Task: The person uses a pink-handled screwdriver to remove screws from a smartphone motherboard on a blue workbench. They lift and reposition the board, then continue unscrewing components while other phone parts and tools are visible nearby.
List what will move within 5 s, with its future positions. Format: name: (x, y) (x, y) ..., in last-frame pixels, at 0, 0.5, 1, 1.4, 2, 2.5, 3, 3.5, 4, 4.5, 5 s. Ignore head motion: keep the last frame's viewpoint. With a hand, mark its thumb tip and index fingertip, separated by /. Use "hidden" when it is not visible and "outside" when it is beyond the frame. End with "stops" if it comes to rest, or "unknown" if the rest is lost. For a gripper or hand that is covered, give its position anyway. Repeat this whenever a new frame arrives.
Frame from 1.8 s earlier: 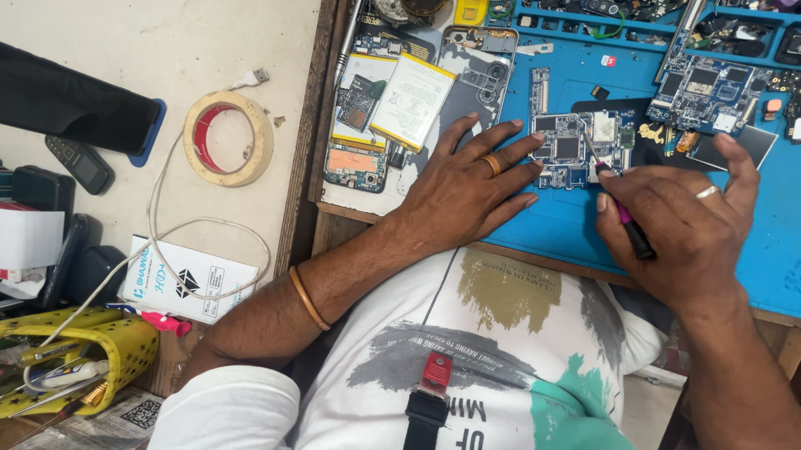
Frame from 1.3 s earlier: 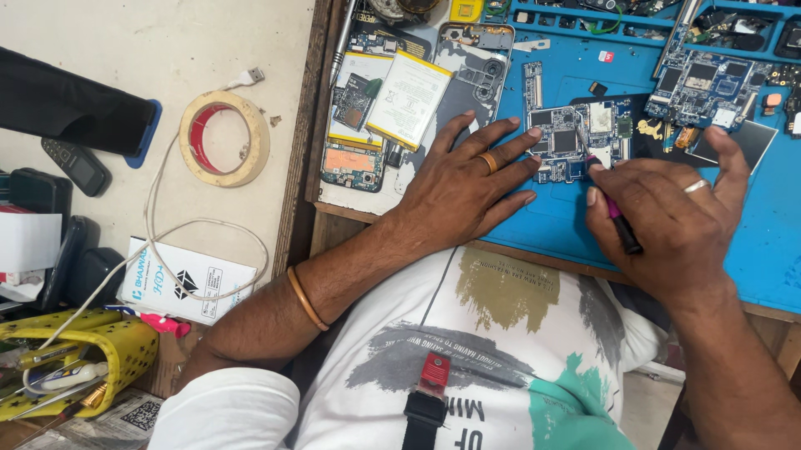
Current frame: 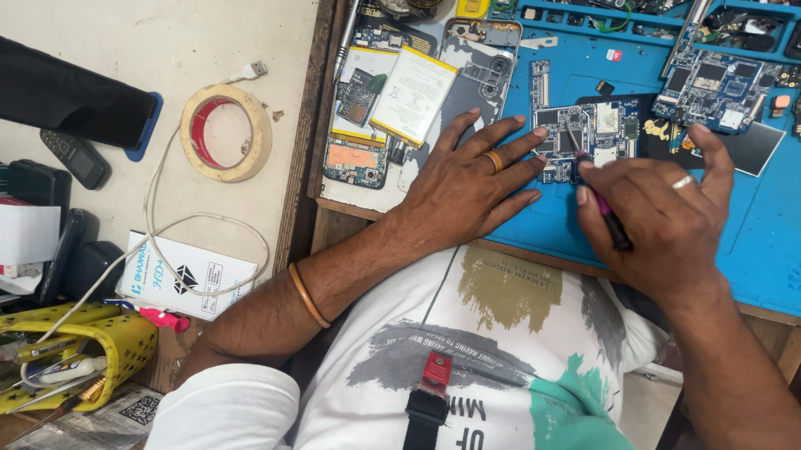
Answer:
pink and black screwdriver: (596, 193) (611, 205) (595, 194) (608, 215) (614, 214) (615, 225) (606, 220) (594, 213) (585, 226) (569, 235) (569, 221)
right hand: (586, 189)/(584, 177) (594, 192)/(591, 188) (584, 185)/(584, 178) (597, 201)/(593, 199) (604, 201)/(601, 199) (598, 207)/(596, 207) (591, 210)/(588, 210) (583, 204)/(581, 199) (574, 214)/(573, 205) (563, 218)/(565, 210) (558, 213)/(562, 204)

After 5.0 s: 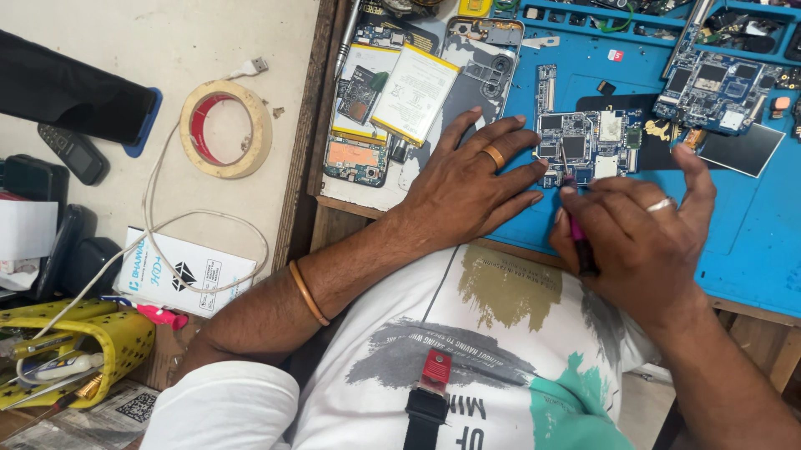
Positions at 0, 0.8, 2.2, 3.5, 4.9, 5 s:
pink and black screwdriver: (573, 220) (648, 212) (642, 189) (678, 153) (653, 171) (648, 169)
right hand: (561, 213)/(566, 203) (621, 214)/(624, 202) (617, 181)/(626, 173) (648, 145)/(652, 140) (625, 166)/(632, 154) (618, 164)/(628, 153)

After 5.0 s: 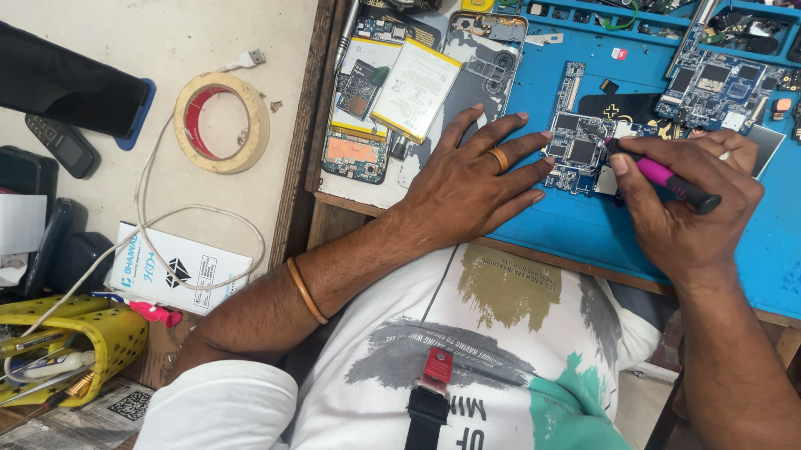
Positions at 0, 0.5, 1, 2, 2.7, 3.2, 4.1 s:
pink and black screwdriver: (648, 167) (643, 171) (623, 186) (586, 200) (568, 209) (603, 211) (615, 202)
left hand: (537, 201)/(543, 168) (537, 201)/(543, 167) (538, 201)/(543, 167) (536, 202)/(542, 166) (535, 200)/(541, 166) (536, 197)/(542, 165) (536, 186)/(546, 150)
right hand: (619, 163)/(629, 152) (613, 164)/(622, 159) (602, 173)/(604, 165) (571, 185)/(573, 174) (561, 197)/(561, 185) (591, 197)/(594, 195) (588, 192)/(588, 177)

